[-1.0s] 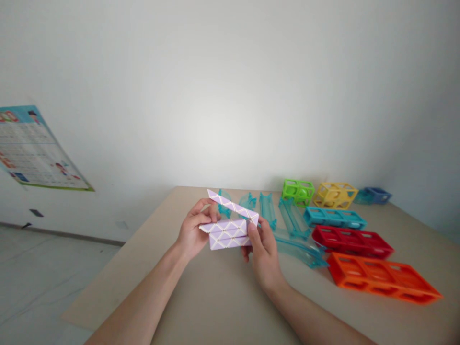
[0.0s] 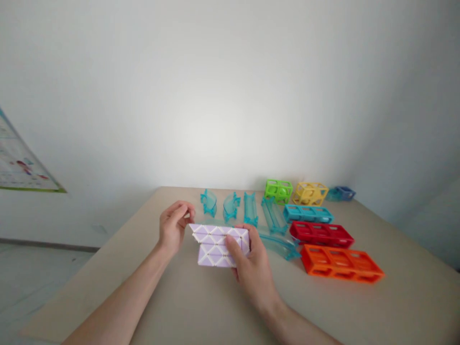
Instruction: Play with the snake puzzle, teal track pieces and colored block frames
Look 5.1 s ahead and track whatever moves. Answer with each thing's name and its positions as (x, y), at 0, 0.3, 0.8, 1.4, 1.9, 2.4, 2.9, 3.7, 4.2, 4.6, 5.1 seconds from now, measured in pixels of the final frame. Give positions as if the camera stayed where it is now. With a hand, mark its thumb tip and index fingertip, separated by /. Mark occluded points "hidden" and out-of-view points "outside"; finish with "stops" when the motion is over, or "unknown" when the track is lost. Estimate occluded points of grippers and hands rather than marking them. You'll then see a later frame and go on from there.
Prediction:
purple and white snake puzzle: (221, 245) (251, 277) (255, 282) (242, 249) (232, 238) (232, 234) (237, 224) stops
green block frame: (278, 191) (278, 191) (278, 191) (278, 191) (278, 191) (278, 191) (278, 191) (278, 191) (285, 191) (288, 193) (290, 196)
short curved teal track: (208, 202) (208, 202) (208, 202) (208, 202) (214, 199) (213, 198) (216, 193) stops
short curved teal track: hidden (217, 230) (217, 230) (217, 230) (210, 218) (209, 215) (213, 208) (210, 204) stops
short curved teal track: (231, 206) (231, 206) (231, 206) (231, 206) (231, 201) (230, 199) (232, 193) stops
straight teal track: (250, 208) (250, 208) (250, 208) (250, 208) (245, 201) (244, 199) stops
straight teal track: (273, 216) (273, 216) (273, 216) (273, 216) (260, 202) (257, 200) (258, 196) (260, 199) stops
long curved teal track: (276, 243) (276, 243) (276, 243) (256, 224) (241, 218) (239, 214) (240, 207) (249, 209) stops
left hand: (189, 208)/(194, 209) (205, 214)/(206, 203) (213, 215)/(214, 203) (215, 214)/(217, 202) (209, 206)/(211, 199) (208, 202)/(210, 196) (214, 197)/(215, 195) (206, 193)/(210, 193) stops
right hand: (232, 241)/(236, 229) (262, 272)/(263, 254) (260, 304)/(254, 249) (246, 266)/(251, 219) (231, 255)/(237, 216) (240, 246)/(247, 211) (242, 234)/(245, 207) (294, 186)/(289, 180) (287, 195)/(284, 181) (290, 192)/(293, 187) (295, 195)/(293, 186)

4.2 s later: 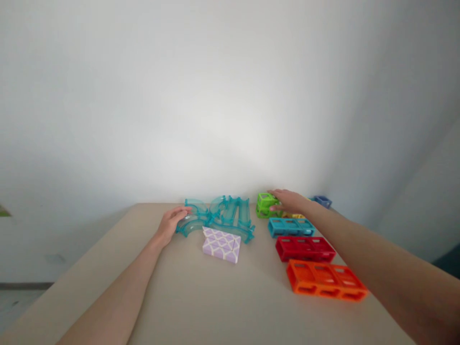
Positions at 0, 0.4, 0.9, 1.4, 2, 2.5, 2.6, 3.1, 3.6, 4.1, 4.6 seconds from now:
orange block frame: (326, 280) (326, 280) (326, 280) (326, 280) (338, 290) outside (389, 343) (361, 336) (325, 312) (296, 293) (221, 277)
red block frame: (305, 249) (305, 249) (305, 249) (305, 249) (312, 260) (351, 315) (344, 304) (328, 315) (334, 324) (272, 322) (189, 318)
light blue block frame: (290, 227) (290, 227) (290, 227) (290, 227) (295, 244) (317, 292) (314, 289) (300, 307) (306, 318) (250, 330) (163, 340)
green block frame: (268, 204) (271, 207) (272, 209) (272, 212) (277, 228) (300, 288) (296, 283) (293, 326) (279, 341) outside outside
yellow block frame: (295, 213) (297, 214) (296, 214) (294, 214) (293, 217) (295, 233) (293, 232) (266, 246) (259, 265) (205, 300) (121, 313)
left hand: (188, 211)/(191, 210) (189, 212)/(192, 210) (188, 212)/(192, 211) (188, 213)/(192, 211) (179, 211)/(182, 208) (240, 267)/(247, 243) (277, 299)/(273, 248) (266, 272)/(265, 244) (249, 300)/(250, 289) unknown
right hand: (271, 208)/(267, 193) (273, 205)/(275, 199) (278, 207)/(276, 198) (285, 211)/(277, 202) (297, 224)/(281, 215) (323, 254)/(305, 226) (352, 281)/(340, 251) (303, 292)/(293, 254) (309, 321)/(293, 268) outside/(245, 300) outside/(171, 294)

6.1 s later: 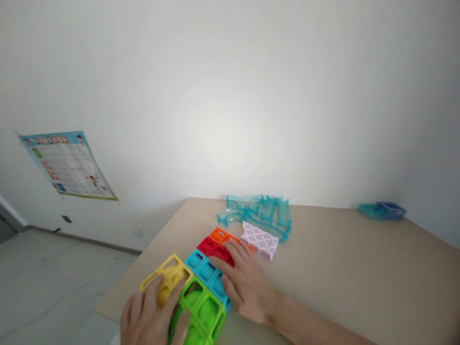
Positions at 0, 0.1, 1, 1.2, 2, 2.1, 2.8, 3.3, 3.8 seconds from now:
orange block frame: (230, 240) (226, 235) (231, 237) (234, 237) (253, 235) (254, 234) (254, 236) (261, 239) (263, 237)
red block frame: (217, 252) (216, 248) (224, 252) (225, 252) (245, 248) (245, 248) (245, 250) (254, 253) (255, 251)
light blue block frame: (209, 275) (211, 268) (224, 272) (223, 272) (244, 269) (244, 269) (244, 269) (253, 273) (252, 270)
green block frame: (200, 312) (205, 312) (239, 312) (235, 314) (253, 310) (253, 310) (252, 311) (255, 313) (253, 315)
yellow block frame: (167, 279) (171, 281) (207, 297) stops
right hand: (223, 283)/(211, 261) (230, 269)/(216, 252) (224, 291)/(225, 253) (220, 289)/(227, 256) (242, 285)/(247, 257) (242, 285)/(247, 258) (241, 286)/(248, 259) (247, 290)/(252, 260) (244, 284)/(250, 257)

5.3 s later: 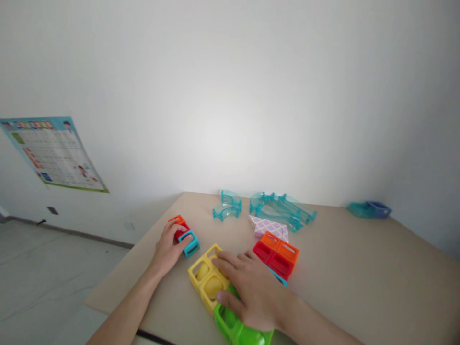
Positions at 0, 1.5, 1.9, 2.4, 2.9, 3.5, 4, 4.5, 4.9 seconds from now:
orange block frame: (280, 249) (301, 261) (308, 265) stops
red block frame: (273, 263) (285, 268) stops
light blue block frame: (277, 277) (279, 276) (282, 273) (268, 261) stops
green block frame: (243, 321) (241, 300) (242, 291) (242, 289) (242, 289) (244, 305) (242, 301) (242, 298) (240, 301)
yellow block frame: (211, 278) (224, 249) (230, 243) (232, 241) (232, 241) (228, 239) (230, 235) stops
multicolored row of cube frames: (183, 236) (182, 242) (182, 252) (190, 261) (192, 261) (191, 253) (190, 253) (181, 255) (183, 253)
left hand: (188, 234)/(186, 232) (190, 246)/(206, 231) (197, 258)/(208, 236) (208, 265)/(214, 248) (224, 265)/(227, 255) (211, 258)/(219, 252) (204, 259)/(212, 256) (200, 277)/(199, 245) (208, 283)/(204, 244)
right hand: (218, 298)/(212, 263) (224, 260)/(227, 241) (228, 253)/(232, 236) (232, 250)/(234, 234) (238, 253)/(235, 234) (235, 260)/(226, 236) (234, 253)/(228, 235) (236, 252)/(232, 235) (215, 281)/(198, 268)

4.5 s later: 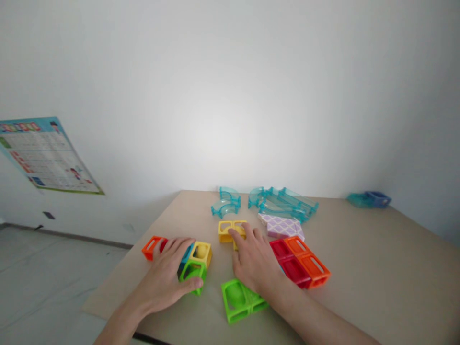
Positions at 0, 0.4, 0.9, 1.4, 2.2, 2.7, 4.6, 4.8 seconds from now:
orange block frame: (309, 261) (309, 261) (309, 261) (309, 261) (309, 261) (319, 265) (308, 255) (284, 248)
red block frame: (290, 264) (290, 264) (290, 264) (290, 264) (290, 264) (299, 270) (301, 271) (283, 267)
light blue block frame: (269, 258) (269, 258) (269, 258) (269, 258) (269, 258) (285, 264) (312, 292) (301, 290)
green block frame: (244, 295) (242, 300) (242, 300) (242, 300) (246, 295) (256, 316) (282, 336) (278, 333)
yellow block frame: (234, 233) (231, 231) (231, 231) (231, 231) (232, 233) (233, 243) (245, 305) (240, 318)
multicolored row of cube frames: (180, 255) (180, 254) (180, 255) (183, 253) (184, 245) (169, 241) (173, 241) (173, 241)
left hand: (201, 277)/(198, 244) (209, 282)/(203, 243) (200, 270)/(197, 244) (189, 256)/(206, 240) (202, 257)/(208, 242) (188, 245)/(195, 235) (216, 285)/(225, 279) (210, 273)/(218, 266)
right hand: (237, 250)/(232, 232) (216, 281)/(198, 268) (214, 275)/(206, 255) (219, 267)/(210, 246) (229, 254)/(224, 233) (237, 275)/(228, 251) (243, 282)/(244, 273) (241, 320)/(239, 303)

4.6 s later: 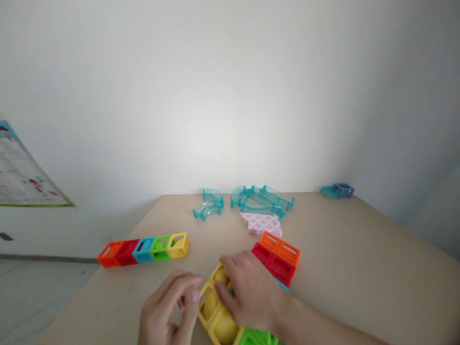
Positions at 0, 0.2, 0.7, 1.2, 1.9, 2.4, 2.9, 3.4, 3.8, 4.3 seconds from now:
orange block frame: (280, 249) (258, 245) (240, 242) (223, 252) (197, 268) (194, 275) stops
red block frame: (274, 265) (257, 263) (238, 261) (229, 263) (216, 266) (215, 271) stops
light blue block frame: (280, 285) (270, 283) (238, 288) (237, 278) (236, 265) (234, 265) (227, 269) stops
green block frame: (257, 333) (254, 330) (244, 324) (252, 296) (261, 267) (257, 263) (265, 250) stops
yellow block frame: (220, 308) (214, 322) (219, 323) (244, 313) (278, 301) (275, 300) (274, 302) (273, 307) stops
multicolored row of cube frames: (144, 250) (144, 250) (150, 246) (193, 229) (195, 234) stops
left hand: (190, 291)/(201, 284) (185, 279)/(195, 271) (169, 243)/(176, 229) (209, 230)/(218, 221) (210, 237)/(217, 233) (220, 252)/(234, 252) (222, 252)/(229, 252) (222, 252)/(225, 255) stops
right hand: (220, 284)/(222, 275) (216, 323)/(216, 306) (234, 304)/(230, 264) unknown

